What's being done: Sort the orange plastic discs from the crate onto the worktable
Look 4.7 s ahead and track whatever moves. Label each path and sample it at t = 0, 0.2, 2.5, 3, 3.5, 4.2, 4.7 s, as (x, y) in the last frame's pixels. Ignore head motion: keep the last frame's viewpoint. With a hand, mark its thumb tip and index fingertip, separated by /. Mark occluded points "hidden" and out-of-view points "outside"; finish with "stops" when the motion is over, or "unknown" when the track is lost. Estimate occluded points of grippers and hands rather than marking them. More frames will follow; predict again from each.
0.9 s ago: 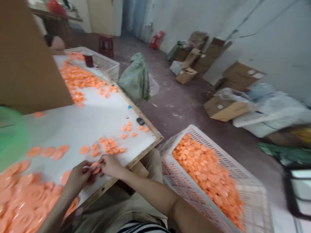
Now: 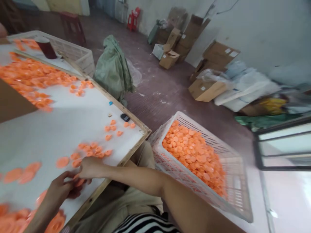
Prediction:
orange plastic disc: (79, 180) (79, 183) (85, 196) (97, 180) hidden hidden hidden
orange plastic disc: (63, 162) (63, 162) (63, 162) (63, 162) (63, 162) (65, 168) (80, 186)
left hand: (82, 179)/(76, 176) (86, 180)/(78, 180) (86, 196)/(80, 197) (91, 191)/(86, 185) (62, 200)/(61, 194) (62, 175)/(66, 171) (75, 183)/(78, 184)
right hand: (79, 181)/(83, 180) (82, 182)/(84, 180) (85, 193)/(86, 193) (98, 177)/(101, 173) (154, 153)/(154, 152) (82, 181)/(72, 183) (81, 182)/(82, 184)

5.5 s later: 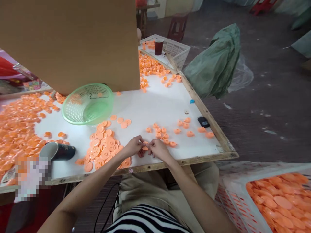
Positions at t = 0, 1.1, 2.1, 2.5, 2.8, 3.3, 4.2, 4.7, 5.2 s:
orange plastic disc: hidden hidden (147, 156) (143, 156) (140, 157) (143, 154) (143, 148) (165, 146) hidden
left hand: (147, 143)/(144, 144) (125, 126)/(122, 123) (148, 151)/(146, 149) (142, 151)/(140, 150) (139, 151)/(137, 152) (144, 153)/(142, 153) (142, 148)/(141, 148) (145, 142)/(143, 143) (133, 159)/(135, 157)
right hand: (146, 145)/(148, 149) outside (150, 152)/(148, 152) (146, 154)/(147, 156) (142, 155)/(143, 157) (145, 153)/(144, 152) (146, 149)/(143, 147) (171, 147)/(171, 144) (216, 154)/(213, 147)

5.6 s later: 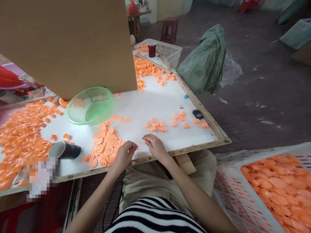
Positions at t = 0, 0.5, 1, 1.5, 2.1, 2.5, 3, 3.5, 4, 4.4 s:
orange plastic disc: (131, 150) (146, 138) (150, 139) (149, 137) hidden hidden hidden hidden hidden hidden
orange plastic disc: (128, 120) (128, 120) (128, 120) (128, 120) (128, 120) (127, 119) (135, 133) (143, 124) (151, 140) (151, 142)
left hand: (134, 148)/(137, 148) (145, 138)/(145, 137) (150, 139)/(145, 139) (148, 137)/(144, 134) (145, 133)/(143, 132) (127, 124)/(128, 119) (134, 131)/(135, 134) (142, 127)/(143, 122) (149, 141)/(153, 139) (154, 141)/(151, 141)
right hand: (147, 140)/(142, 138) (146, 140)/(147, 138) (145, 138)/(149, 139) (147, 136)/(149, 135) unknown

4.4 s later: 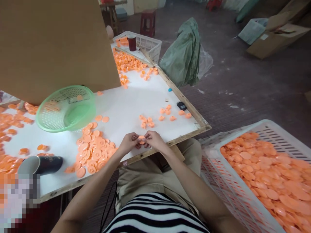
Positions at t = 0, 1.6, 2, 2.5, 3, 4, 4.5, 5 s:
orange plastic disc: hidden hidden (113, 147) (137, 140) (137, 139) (138, 142) (150, 140) hidden
left hand: (144, 139)/(141, 139) (126, 155)/(127, 150) (116, 150)/(117, 146) (134, 138)/(134, 133) (135, 138)/(135, 139) (139, 140)/(135, 139) (142, 141)/(139, 140) (120, 156)/(122, 153)
right hand: (141, 140)/(145, 139) (158, 133)/(157, 129) (139, 138)/(134, 136) (136, 140)/(138, 142) (136, 138)/(139, 139) (138, 141)/(139, 140) (155, 138)/(155, 139) (195, 142)/(194, 138)

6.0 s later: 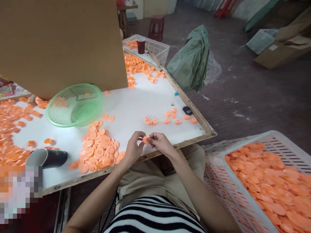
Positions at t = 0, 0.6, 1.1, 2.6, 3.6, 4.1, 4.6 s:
left hand: (144, 141)/(146, 137) (146, 137)/(143, 140) (148, 136)/(143, 139) (146, 143)/(143, 139) (147, 137)/(145, 138) (123, 149)/(123, 144) (129, 154)/(131, 154)
right hand: (145, 138)/(147, 140) (144, 138)/(147, 139) (145, 137)/(148, 139) (145, 141)/(147, 138) (146, 136)/(148, 137) (256, 152)/(256, 148) (145, 127)/(142, 119)

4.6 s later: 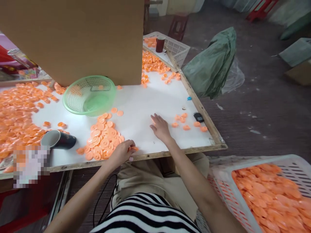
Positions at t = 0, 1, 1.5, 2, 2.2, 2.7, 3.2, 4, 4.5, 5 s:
orange plastic disc: (135, 148) (151, 139) (150, 143) (151, 143) (151, 143) hidden hidden hidden hidden hidden
orange plastic disc: hidden hidden hidden hidden hidden hidden (135, 124) (141, 133) (144, 133) (156, 138)
small orange plastic cap: hidden (157, 133) (157, 133) (157, 133) (157, 133) (157, 133) (157, 133) (157, 139) (156, 140) (158, 138)
left hand: (133, 150)/(135, 150) (148, 139)/(149, 140) (153, 141)/(148, 142) (156, 141)/(149, 141) (154, 141)/(149, 141) (129, 125)/(127, 122) (135, 130)/(135, 120) (138, 135)/(139, 130) (144, 135)/(143, 135) (158, 136)/(154, 137)
right hand: (153, 126)/(151, 118) (152, 139)/(154, 144) (151, 141)/(153, 143) (151, 143)/(153, 146) (151, 142)/(154, 147) unknown

